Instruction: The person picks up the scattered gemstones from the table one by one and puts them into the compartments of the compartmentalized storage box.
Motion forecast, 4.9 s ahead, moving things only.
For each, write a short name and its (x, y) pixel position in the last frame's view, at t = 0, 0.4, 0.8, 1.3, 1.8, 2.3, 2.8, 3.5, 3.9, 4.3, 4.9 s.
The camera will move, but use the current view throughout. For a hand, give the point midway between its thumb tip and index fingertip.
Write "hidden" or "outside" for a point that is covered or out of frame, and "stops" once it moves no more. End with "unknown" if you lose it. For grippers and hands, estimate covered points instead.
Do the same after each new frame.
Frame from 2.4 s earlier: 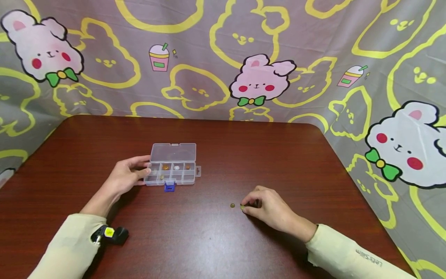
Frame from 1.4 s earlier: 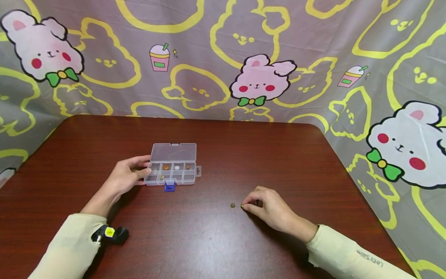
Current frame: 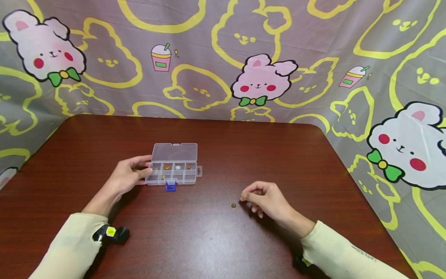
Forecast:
small yellow-green gemstone: (240, 200) (235, 196) (230, 192) (221, 187) (212, 182) (200, 176) (192, 171) (180, 171) (176, 177) stops
right hand: (242, 197) (236, 192) (231, 188) (221, 183) (211, 180) (200, 176) (191, 173) (179, 171) (180, 171) (184, 171) (196, 176)

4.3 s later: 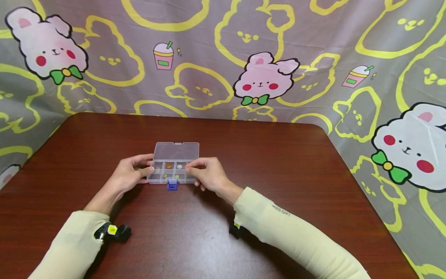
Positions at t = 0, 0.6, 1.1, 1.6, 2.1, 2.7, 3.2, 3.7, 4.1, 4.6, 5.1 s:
right hand: (185, 171) (197, 175) (209, 180) (221, 188) (229, 199) (234, 207) stops

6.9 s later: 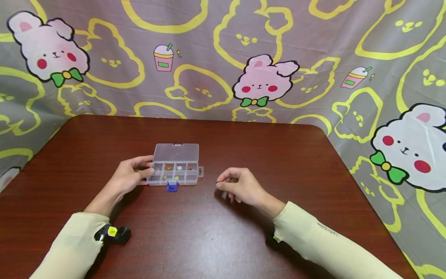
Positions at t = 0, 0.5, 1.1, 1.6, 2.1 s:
small olive-brown gemstone: (217, 183) (212, 178) (203, 174) (198, 171) (193, 169)
right hand: (217, 186) (211, 181) (203, 176) (197, 172) (192, 170)

